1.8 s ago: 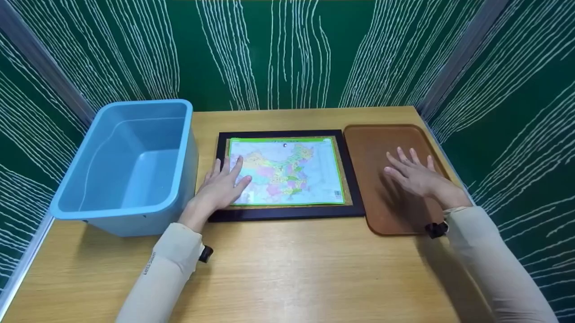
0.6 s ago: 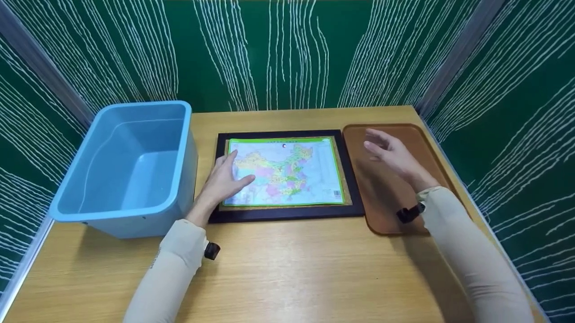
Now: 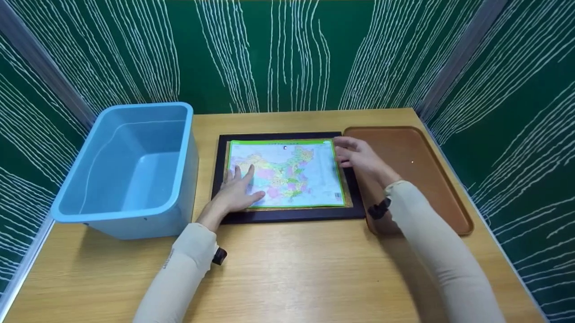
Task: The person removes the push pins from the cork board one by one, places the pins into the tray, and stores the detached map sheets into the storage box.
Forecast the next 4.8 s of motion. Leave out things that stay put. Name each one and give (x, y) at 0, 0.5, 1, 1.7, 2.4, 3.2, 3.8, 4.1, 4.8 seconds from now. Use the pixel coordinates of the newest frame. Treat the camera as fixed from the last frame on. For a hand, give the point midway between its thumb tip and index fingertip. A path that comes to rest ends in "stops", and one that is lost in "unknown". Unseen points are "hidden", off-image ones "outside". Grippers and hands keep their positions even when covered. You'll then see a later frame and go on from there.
left hand: (270, 176) (272, 187) stops
right hand: (346, 142) (326, 142) (314, 138) (303, 133) (297, 147) stops

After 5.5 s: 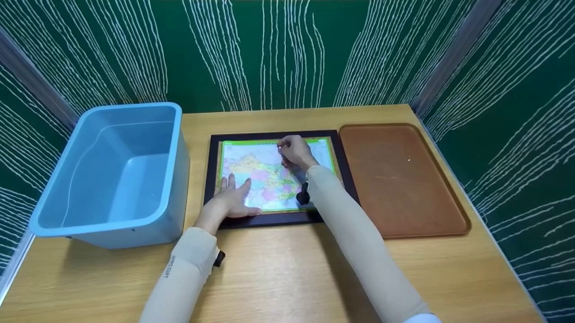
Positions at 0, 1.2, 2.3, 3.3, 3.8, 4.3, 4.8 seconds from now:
small metal push pin: (279, 146) (280, 147) (287, 145) (314, 149) (360, 147) (382, 156) (381, 165)
right hand: (290, 147) (290, 147) (299, 144) (326, 147) (371, 146) (392, 156) (391, 164)

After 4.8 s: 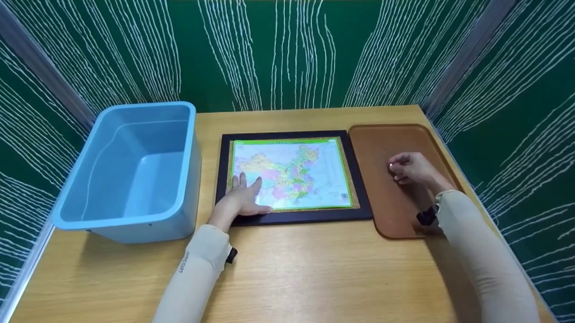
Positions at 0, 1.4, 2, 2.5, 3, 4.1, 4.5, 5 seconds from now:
right hand: (401, 164) (399, 166) (399, 164) (396, 157) (376, 153) (361, 163) (360, 162) (352, 171)

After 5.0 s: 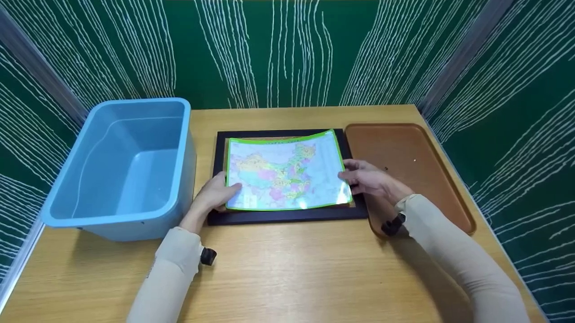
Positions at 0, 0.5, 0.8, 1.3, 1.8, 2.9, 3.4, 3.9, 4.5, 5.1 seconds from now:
green-bordered map sheet: (286, 173) (286, 174) (286, 173) (285, 173) (285, 173) (287, 165) (276, 157) (251, 144) (212, 119) (179, 100)
left hand: (249, 179) (248, 182) (247, 183) (248, 183) (249, 182) (258, 155) (240, 139) (198, 129) (143, 108) (95, 103)
right hand: (347, 170) (348, 173) (347, 174) (348, 174) (348, 173) (343, 158) (340, 159) (331, 146) (310, 125) (279, 101)

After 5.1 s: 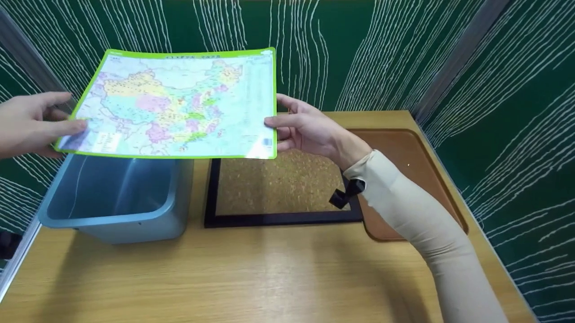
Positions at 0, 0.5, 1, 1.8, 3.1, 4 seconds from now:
green-bordered map sheet: (178, 106) (184, 120) (183, 139) (191, 153) (182, 154) (173, 160)
left hand: (96, 108) (114, 144) (124, 168) (124, 177) (159, 215) (151, 218)
right hand: (275, 107) (269, 114) (259, 125) (251, 134) (235, 140) (209, 154)

